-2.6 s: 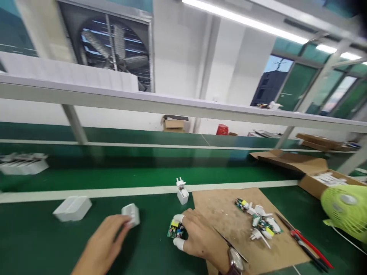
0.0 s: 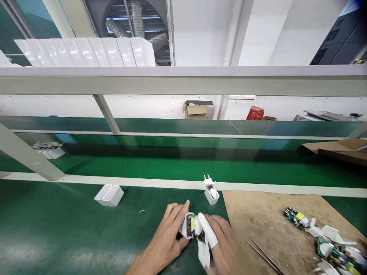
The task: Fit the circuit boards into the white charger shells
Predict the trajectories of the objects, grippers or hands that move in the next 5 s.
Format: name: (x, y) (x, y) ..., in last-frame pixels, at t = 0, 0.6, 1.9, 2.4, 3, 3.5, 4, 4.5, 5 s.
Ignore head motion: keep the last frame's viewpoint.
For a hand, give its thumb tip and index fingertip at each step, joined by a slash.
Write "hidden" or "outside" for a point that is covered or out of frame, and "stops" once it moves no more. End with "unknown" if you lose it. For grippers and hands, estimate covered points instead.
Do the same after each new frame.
left hand: (185, 230)/(191, 201) (184, 232)/(193, 203) (189, 238)/(192, 209) (188, 238)/(192, 210) (195, 251)/(194, 211) (188, 241)/(192, 211) (189, 235)/(192, 208) (188, 234)/(193, 208) (190, 236)/(193, 208)

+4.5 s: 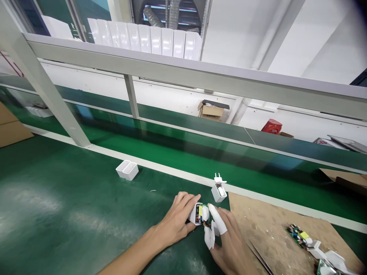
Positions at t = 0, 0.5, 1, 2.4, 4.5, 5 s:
white charger shell: (196, 213) (196, 213) (196, 217) (196, 213) (210, 190) (210, 190)
green circuit board with plug: (202, 213) (203, 213) (201, 216) (193, 209) (211, 186) (211, 186)
white charger shell: (124, 169) (124, 169) (124, 169) (124, 169) hidden (172, 177)
left hand: (194, 219)/(203, 197) (196, 221)/(203, 197) (197, 225)/(204, 200) (190, 203)/(191, 189) unknown
right hand: (218, 229)/(211, 207) (217, 231)/(211, 208) (211, 231)/(206, 209) (201, 223)/(193, 208) (231, 213)/(235, 190) (284, 220)/(289, 216)

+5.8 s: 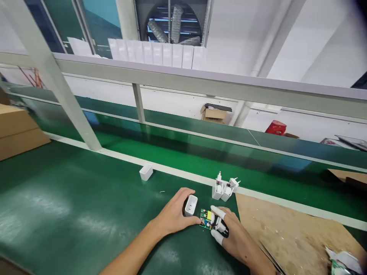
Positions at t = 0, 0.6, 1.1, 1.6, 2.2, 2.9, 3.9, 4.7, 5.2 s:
white charger shell: (191, 205) (202, 206) (203, 207) (202, 207) (203, 210) (201, 210) (209, 206) (211, 210) (205, 210)
green circuit board with plug: (208, 219) (213, 210) (210, 210) (211, 209) (210, 211) (201, 205) (204, 203) stops
left hand: (199, 223)/(196, 195) (196, 215)/(206, 191) (199, 215)/(205, 190) (200, 217)/(206, 190) (202, 219)/(208, 192) (196, 202)/(197, 186) (197, 203)/(202, 199) (211, 221)/(205, 193) (202, 213)/(205, 199)
right hand: (219, 228)/(211, 208) (223, 225)/(220, 206) (221, 224)/(216, 205) (222, 222)/(217, 204) (217, 223)/(215, 205) (208, 224)/(200, 206) (211, 217)/(204, 204) (217, 207)/(206, 206) (212, 214)/(207, 206)

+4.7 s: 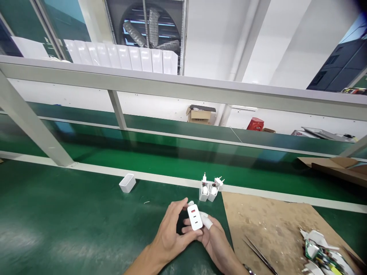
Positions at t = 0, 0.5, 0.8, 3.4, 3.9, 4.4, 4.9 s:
white charger shell: (194, 217) (190, 217) (192, 188) (199, 190) stops
green circuit board with plug: (190, 210) (191, 211) (193, 184) (199, 187) stops
white charger shell: (127, 183) (127, 183) (127, 183) hidden (177, 208) (177, 211) (177, 213)
green circuit board with plug: (326, 264) (326, 264) (326, 264) (246, 222) (205, 222) (196, 223) (189, 228)
left hand: (197, 228)/(187, 199) (188, 220)/(190, 205) (194, 195)/(191, 181) unknown
right hand: (201, 213)/(191, 212) (197, 220)/(192, 212) (219, 202)/(221, 187) (243, 209)/(238, 206) (212, 236)/(204, 213) (200, 235)/(197, 216) (203, 238)/(194, 213)

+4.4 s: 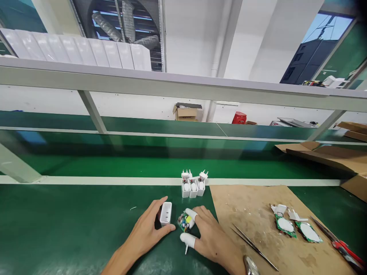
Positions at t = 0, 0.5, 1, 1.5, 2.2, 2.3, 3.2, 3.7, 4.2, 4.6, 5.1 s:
white charger shell: (166, 213) (166, 214) (171, 215) (172, 216) (172, 216) (173, 216) (174, 219) (184, 209) (184, 211) (181, 213) (182, 215)
green circuit board with plug: (185, 222) (179, 227) (181, 217) (181, 217) (181, 216) (182, 216) (182, 218) (181, 212) (180, 207) (182, 210) (179, 211)
right hand: (189, 233)/(186, 215) (193, 235)/(182, 212) (193, 228)/(187, 207) (192, 227)/(182, 211) (193, 226)/(185, 207) (193, 225)/(185, 204) (196, 228)/(185, 207) (191, 221)/(187, 206) (185, 222)/(181, 211) (192, 223)/(181, 216) (188, 223)/(181, 217)

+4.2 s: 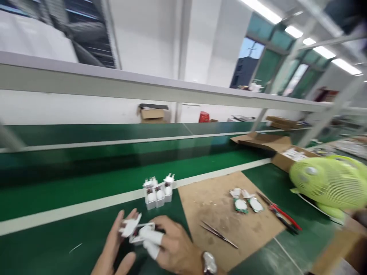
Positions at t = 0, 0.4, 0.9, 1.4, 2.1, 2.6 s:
white charger shell: (143, 233) (140, 238) (143, 238) (140, 240) (132, 244) (138, 208)
green circuit board with plug: (139, 229) (142, 232) (139, 235) (146, 218) (142, 222) (137, 202)
left hand: (127, 247)/(119, 214) (127, 261)/(114, 219) (127, 243)/(133, 228) (141, 259)/(122, 224) (134, 250)/(125, 220) (146, 213)/(125, 193)
right hand: (146, 246)/(140, 234) (155, 244)/(140, 240) (152, 244)/(143, 240) (148, 237)/(142, 232) (146, 244)/(141, 233) (167, 208)/(169, 187)

